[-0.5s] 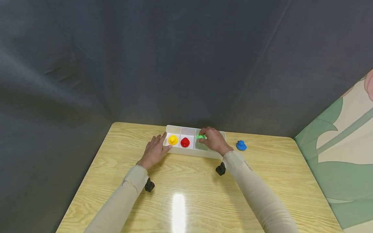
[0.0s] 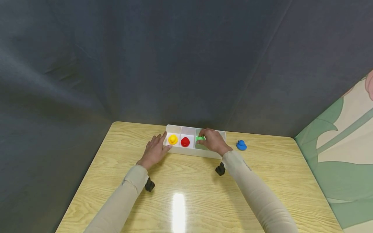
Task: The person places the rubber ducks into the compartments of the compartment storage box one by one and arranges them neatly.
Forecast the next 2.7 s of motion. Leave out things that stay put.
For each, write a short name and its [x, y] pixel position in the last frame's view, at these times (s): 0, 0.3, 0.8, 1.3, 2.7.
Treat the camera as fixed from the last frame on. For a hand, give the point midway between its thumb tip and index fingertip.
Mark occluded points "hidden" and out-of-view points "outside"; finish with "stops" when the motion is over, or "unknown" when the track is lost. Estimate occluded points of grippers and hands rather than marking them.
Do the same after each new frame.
right hand: [202, 141] [202, 141] [205, 138] [203, 144] [213, 133]

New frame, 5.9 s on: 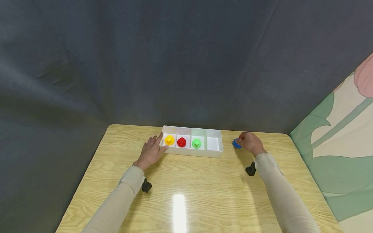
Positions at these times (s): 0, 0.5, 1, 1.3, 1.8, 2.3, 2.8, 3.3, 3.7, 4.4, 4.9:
blue rubber duck: [237, 143] [236, 143] [236, 144] [236, 143] [236, 142] [236, 139] [233, 135] [228, 134] [224, 133] [217, 135] [214, 137]
right hand: [242, 140] [241, 141] [242, 143] [242, 143] [241, 142] [239, 138] [236, 136] [230, 135] [226, 133] [220, 136] [218, 138]

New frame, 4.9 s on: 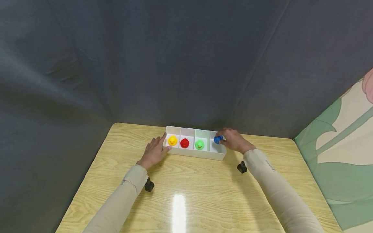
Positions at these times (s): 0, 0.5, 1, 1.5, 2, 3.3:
blue rubber duck: [218, 139] [216, 141] [215, 141] [215, 142] [214, 144] [215, 147]

